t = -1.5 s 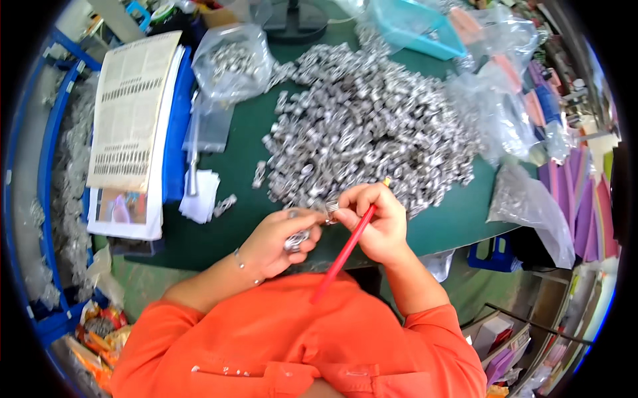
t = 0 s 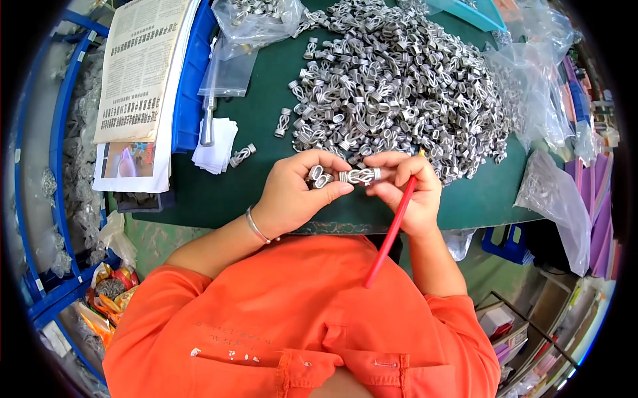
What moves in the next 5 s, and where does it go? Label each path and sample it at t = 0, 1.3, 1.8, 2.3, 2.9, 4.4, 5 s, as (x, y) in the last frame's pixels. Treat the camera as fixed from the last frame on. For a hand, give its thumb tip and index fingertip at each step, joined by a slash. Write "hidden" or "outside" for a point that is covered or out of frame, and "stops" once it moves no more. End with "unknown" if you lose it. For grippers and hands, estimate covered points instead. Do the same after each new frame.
red pencil with yellow tip: (396, 221) (351, 203) (376, 228) (370, 220) (353, 207) (362, 196) (362, 210)
handful of silver clasps: (319, 176) (296, 170) (316, 191) (313, 185) (286, 176) (278, 178) (299, 182)
left hand: (346, 187)/(343, 173) (319, 159)/(320, 158) (346, 197)/(349, 181) (340, 182)/(349, 170) (311, 167)/(312, 165) (285, 153)/(291, 146) (327, 182)/(327, 174)
right hand: (381, 181)/(400, 182) (355, 186)/(367, 182) (363, 191)/(382, 190) (356, 196)/(394, 197) (350, 182)/(368, 186) (359, 163)/(375, 170) (346, 176)/(374, 180)

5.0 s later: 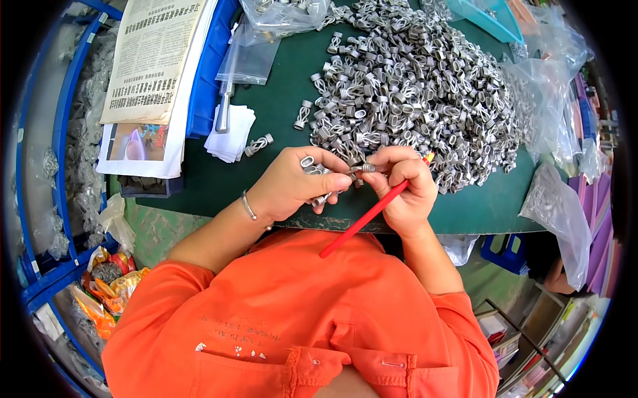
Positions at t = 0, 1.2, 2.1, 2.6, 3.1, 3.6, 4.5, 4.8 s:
red pencil with yellow tip: (378, 208) (384, 209) (412, 205) (418, 202) (428, 218) (469, 195) (456, 231) (420, 210)
handful of silver clasps: (315, 176) (311, 176) (317, 176) (317, 174) (267, 29) (433, 151) hidden hidden
silver knot clasp: (361, 169) (364, 173) (344, 170) (348, 165) hidden hidden hidden hidden
left hand: (344, 178)/(343, 170) (345, 183)/(345, 166) (340, 178)/(333, 166) (339, 174)/(332, 164) (270, 3)/(272, 7) (411, 111)/(407, 88) (332, 186)/(336, 179) (347, 196)/(355, 174)
right hand: (365, 173)/(392, 179) (374, 186)/(405, 179) (368, 174)/(379, 178) (381, 172)/(391, 171) (415, 180)/(408, 167) (469, 136)/(443, 120) (443, 190)/(446, 180) (375, 191)/(388, 182)

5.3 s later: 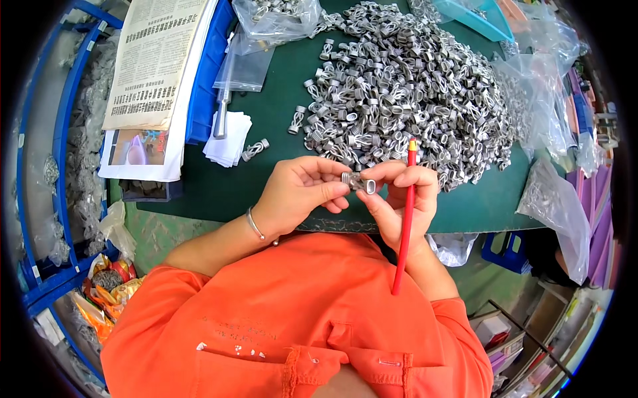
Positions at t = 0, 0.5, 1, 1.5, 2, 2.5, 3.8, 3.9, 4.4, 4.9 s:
red pencil with yellow tip: (408, 217) (368, 209) (406, 200) (409, 209) (401, 191) (409, 198) (361, 185) (370, 192) (394, 203) (382, 210)
handful of silver clasps: hidden hidden hidden hidden (304, 185) (313, 164) (297, 159) (303, 166) (317, 182) (314, 184)
silver knot clasp: (358, 183) (309, 184) (316, 179) (312, 175) hidden hidden hidden hidden hidden hidden
silver knot clasp: hidden hidden hidden hidden hidden hidden (342, 153) (345, 160) (354, 179) (349, 177)
left hand: (341, 184)/(347, 174) (327, 197)/(319, 181) (337, 188)/(337, 175) (339, 188)/(343, 169) (324, 157)/(329, 158) (344, 173)/(343, 154) (320, 155)/(320, 153) (328, 164)/(327, 157) (343, 191)/(344, 172) (335, 173)/(346, 168)
right hand: (365, 190)/(395, 181) (352, 186)/(351, 182) (365, 177)/(384, 172) (369, 188)/(399, 177) (383, 158)/(395, 160) (374, 166)/(390, 166) (354, 163)/(363, 160) (356, 166)/(370, 166) (365, 180)/(387, 172) (352, 187)/(386, 182)

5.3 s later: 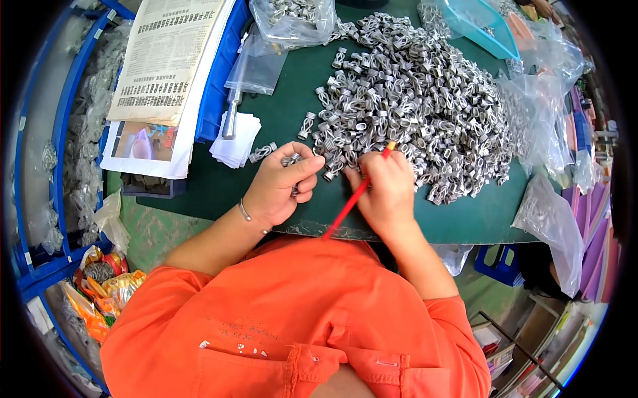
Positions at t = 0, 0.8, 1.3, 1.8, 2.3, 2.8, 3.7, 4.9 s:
red pencil with yellow tip: (359, 192) (358, 194) (388, 212) (387, 216) (335, 174) (330, 169) (389, 207) (368, 201)
handful of silver clasps: (291, 167) (306, 169) (310, 167) (315, 173) (278, 163) (281, 166) (305, 189) (297, 171)
silver knot clasp: hidden (339, 158) (346, 173) (358, 179) hidden hidden hidden hidden
left hand: (317, 158)/(313, 158) (330, 169)/(331, 157) (336, 172)/(335, 165) (339, 176)/(346, 167) (294, 149)/(295, 135) (299, 155)/(294, 152) (333, 194)/(332, 182) (322, 173)/(321, 157)
right hand: (357, 171)/(368, 169) (350, 169)/(361, 170) (362, 176)/(375, 175) (363, 191)/(397, 187) (336, 153)/(337, 149) (331, 150)/(340, 148) (364, 177)/(380, 173) (350, 172)/(368, 175)

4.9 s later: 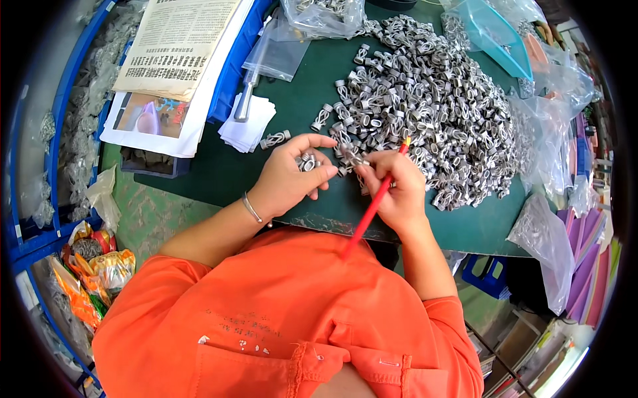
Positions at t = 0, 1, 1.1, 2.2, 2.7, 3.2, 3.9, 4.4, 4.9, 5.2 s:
red pencil with yellow tip: (377, 200) (402, 217) (396, 219) (363, 186) (410, 205) (392, 215) (381, 208) (369, 219) (372, 217) (371, 214)
handful of silver clasps: (308, 162) (320, 179) (323, 185) (299, 167) (317, 170) (323, 179) (320, 179) (326, 187) stops
silver knot clasp: (353, 157) (366, 181) (365, 181) hidden hidden hidden hidden hidden hidden hidden
left hand: (334, 166)/(333, 151) (349, 187)/(353, 174) (348, 180)/(355, 172) (322, 154)/(322, 152) (343, 179)/(346, 165) (353, 188)/(356, 171) (348, 188)/(352, 171) (354, 185)/(357, 173) stops
right hand: (362, 169)/(380, 174) (373, 193)/(405, 182) (372, 193)/(404, 186) (362, 174)/(364, 168) (385, 163)/(400, 169) (372, 189)/(399, 188) (375, 175)/(393, 182) (362, 185)/(375, 192) (363, 187)/(379, 191) (364, 184)/(380, 189)

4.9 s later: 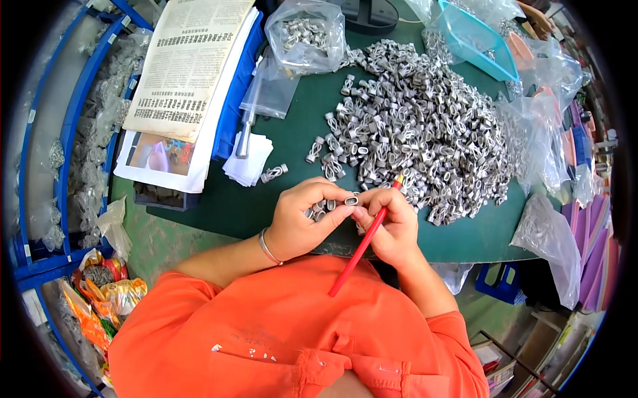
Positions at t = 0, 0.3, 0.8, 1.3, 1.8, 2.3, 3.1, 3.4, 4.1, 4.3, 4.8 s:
red pencil with yellow tip: (367, 238) (365, 235) (366, 240) (383, 215) (399, 169) (525, 209) (497, 305) (494, 296) (394, 250) (391, 246) (392, 252)
handful of silver clasps: (319, 209) (322, 212) (319, 214) (306, 197) (288, 197) (309, 182) (483, 288) hidden hidden hidden hidden
silver knot clasp: (352, 201) (354, 203) (351, 206) (369, 172) (389, 111) hidden hidden hidden hidden hidden hidden
silver knot clasp: hidden hidden hidden (353, 196) (353, 196) (353, 196) (353, 225) (356, 221) (364, 212) (369, 216) (334, 212)
left hand: (348, 208)/(345, 198) (348, 208)/(347, 198) (345, 212)/(344, 201) (334, 197)/(332, 190) (315, 196)/(314, 194) (337, 176)/(337, 180) (349, 238)/(360, 224) (356, 233)/(363, 227) (354, 214)/(357, 198) (358, 224)/(366, 205) (346, 186)/(363, 191)
right hand: (357, 211)/(372, 213) (358, 208)/(373, 212) (357, 213)/(373, 216) (372, 182)/(389, 188) (404, 122)/(423, 131) (522, 150)/(518, 158) (500, 284)/(497, 283) (508, 268)/(508, 271) (380, 217)/(389, 214) (381, 221)/(398, 218) (389, 215)/(405, 222)

